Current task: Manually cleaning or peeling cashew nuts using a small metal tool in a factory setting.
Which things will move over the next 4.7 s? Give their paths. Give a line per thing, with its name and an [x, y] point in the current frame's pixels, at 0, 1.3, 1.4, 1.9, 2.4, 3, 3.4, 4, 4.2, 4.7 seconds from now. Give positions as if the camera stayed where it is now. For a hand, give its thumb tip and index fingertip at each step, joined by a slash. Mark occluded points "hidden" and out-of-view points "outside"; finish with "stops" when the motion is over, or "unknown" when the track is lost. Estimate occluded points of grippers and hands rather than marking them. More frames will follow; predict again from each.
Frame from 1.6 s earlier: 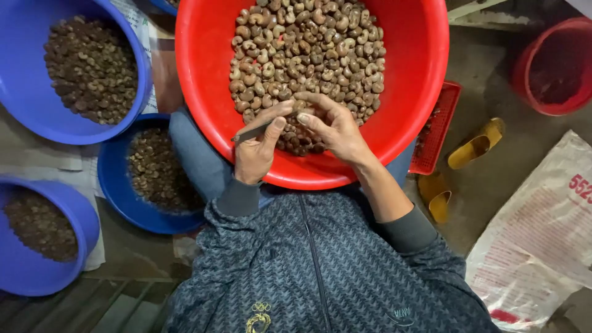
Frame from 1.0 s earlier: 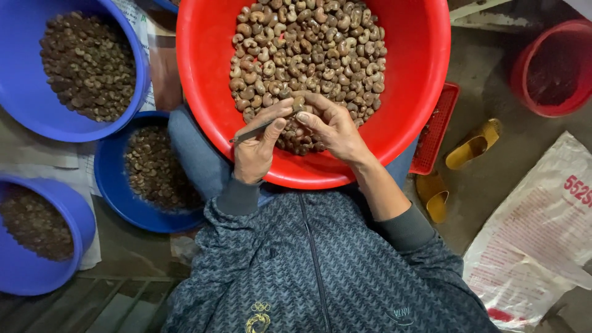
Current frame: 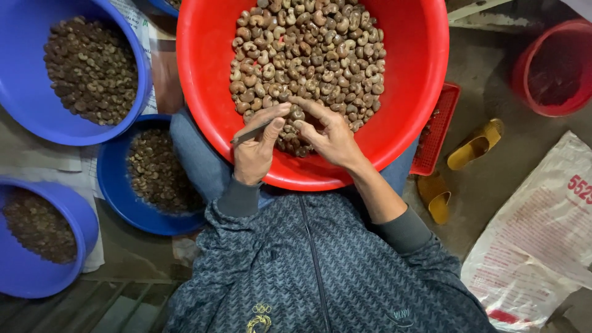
small metal peeling knife: [258, 131] [259, 129] [259, 132] [259, 133] [258, 132] [249, 126] [252, 126] [247, 126] stops
brown cashew nut: [297, 113] [299, 106] [300, 106] [301, 110] [299, 114] [427, 82] hidden hidden hidden hidden
left hand: [282, 120]/[287, 111] [280, 119]/[287, 108] [286, 120]/[291, 110] [286, 123]/[293, 112] [282, 119]/[290, 109] [272, 117]/[277, 105] [272, 118]/[279, 106] [265, 116]/[270, 103] [266, 119]/[272, 107] [261, 116]/[270, 106]
right hand: [297, 124]/[292, 100] [303, 113]/[301, 94] [301, 115]/[301, 97] [295, 123]/[296, 99] [299, 127]/[295, 101] [420, 93]/[423, 68] [455, 110]/[466, 101] [305, 64]/[299, 42] [308, 68]/[301, 52] [317, 72]/[314, 66]

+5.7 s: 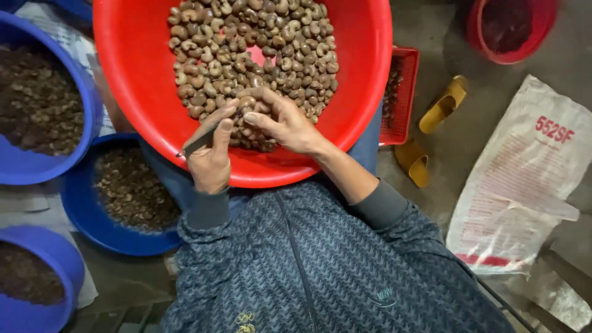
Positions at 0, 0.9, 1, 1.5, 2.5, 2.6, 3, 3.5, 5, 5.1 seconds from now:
small metal peeling knife: [207, 137] [203, 143] stops
brown cashew nut: [246, 104] [244, 113] [243, 112] [241, 115] [239, 113] [237, 111] [240, 108] [240, 110] [239, 115] [238, 115]
right hand: [252, 114]/[243, 90] [246, 125]/[236, 104] [245, 125]/[237, 103] [241, 124]/[235, 100] [245, 119]/[237, 99] [252, 113]/[242, 100] [246, 116]/[239, 97] [246, 117]/[238, 97] [243, 122]/[238, 102] [241, 123]/[238, 103]

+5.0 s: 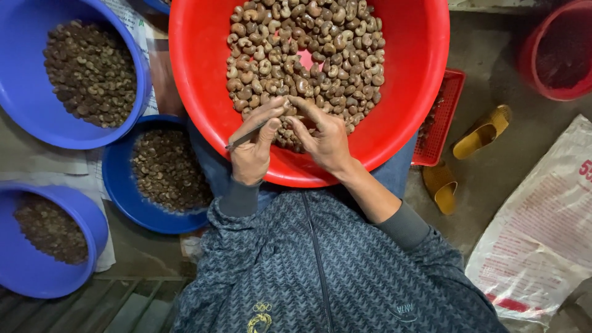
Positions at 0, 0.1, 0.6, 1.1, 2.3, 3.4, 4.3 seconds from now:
brown cashew nut: [290, 109] [288, 109] [289, 109] [288, 110] [293, 113] [317, 102] hidden
right hand: [290, 117]/[290, 97] [288, 118]/[290, 97] [286, 119]/[287, 99] [286, 120]/[286, 103] [290, 120]/[291, 104] [316, 106]/[315, 93] [483, 75]/[495, 60]

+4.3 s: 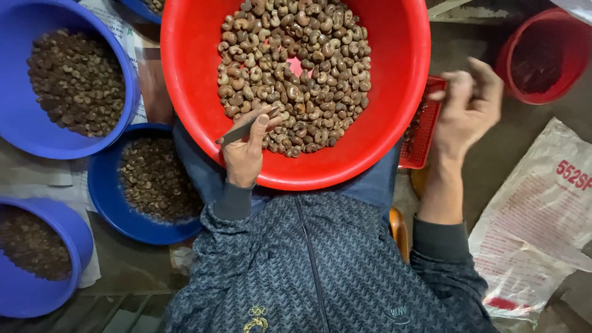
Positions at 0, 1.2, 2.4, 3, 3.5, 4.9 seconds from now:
small metal peeling knife: [241, 130] [240, 126] [237, 134] [235, 120] [254, 126] [254, 123]
brown cashew nut: hidden hidden [275, 112] [270, 109] [294, 113] [290, 111]
left hand: [266, 122]/[267, 111] [262, 116]/[262, 104] [261, 121]/[266, 112] [255, 112]/[258, 103] [279, 119]/[282, 112] [283, 114]/[287, 106]
right hand: [462, 76]/[472, 61] [332, 83]/[327, 70] [272, 121]/[273, 95] [268, 117]/[268, 93] [288, 126]/[292, 101] [294, 119]/[295, 99]

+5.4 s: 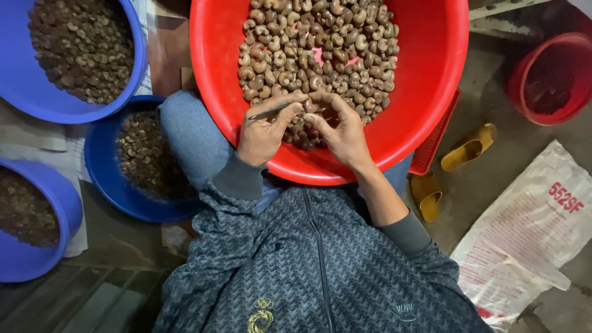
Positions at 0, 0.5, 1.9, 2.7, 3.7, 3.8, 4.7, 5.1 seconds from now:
small metal peeling knife: [272, 112] [272, 113] [268, 111] [262, 105] [259, 107] [259, 107] [255, 111] [264, 111]
brown cashew nut: [309, 106] [309, 108] [345, 98] hidden hidden hidden hidden hidden
left hand: [298, 105]/[303, 98] [301, 106]/[306, 95] [295, 102]/[301, 96] [286, 98]/[290, 88] [283, 95]/[291, 87] [283, 96]/[290, 85] [284, 97]/[291, 88] [290, 100]/[296, 90]
right hand: [305, 117]/[310, 97] [312, 113]/[310, 97] [342, 101]/[348, 89] [376, 75]/[381, 58] [311, 84]/[308, 73] [309, 90]/[305, 77] [304, 100]/[302, 76] [299, 98]/[300, 72]

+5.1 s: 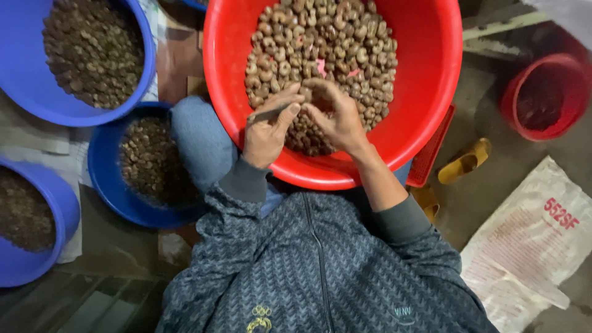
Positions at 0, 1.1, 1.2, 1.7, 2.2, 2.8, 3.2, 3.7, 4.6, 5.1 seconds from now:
small metal peeling knife: [271, 113] [266, 112] [266, 111] [268, 113] [268, 114] [271, 113] [266, 111] [264, 110] [265, 107] [247, 99]
brown cashew nut: [304, 94] [301, 101] [302, 102] [303, 97] [306, 91] [308, 95] [305, 91] [305, 90] [487, 112] hidden
left hand: [297, 103]/[303, 94] [294, 100]/[300, 95] [293, 100]/[298, 95] [294, 101]/[299, 93] [292, 101]/[299, 90] [295, 102]/[300, 93] [295, 98]/[300, 89] [289, 96]/[295, 86] [289, 99]/[295, 90] [263, 88]/[270, 73]
right hand: [304, 103]/[306, 78] [300, 109]/[307, 87] [299, 109]/[306, 87] [306, 105]/[302, 88] [315, 98]/[300, 88] [315, 96]/[303, 82] [318, 91]/[304, 79] [316, 92]/[304, 83] [479, 114]/[487, 107] [431, 86]/[437, 68]

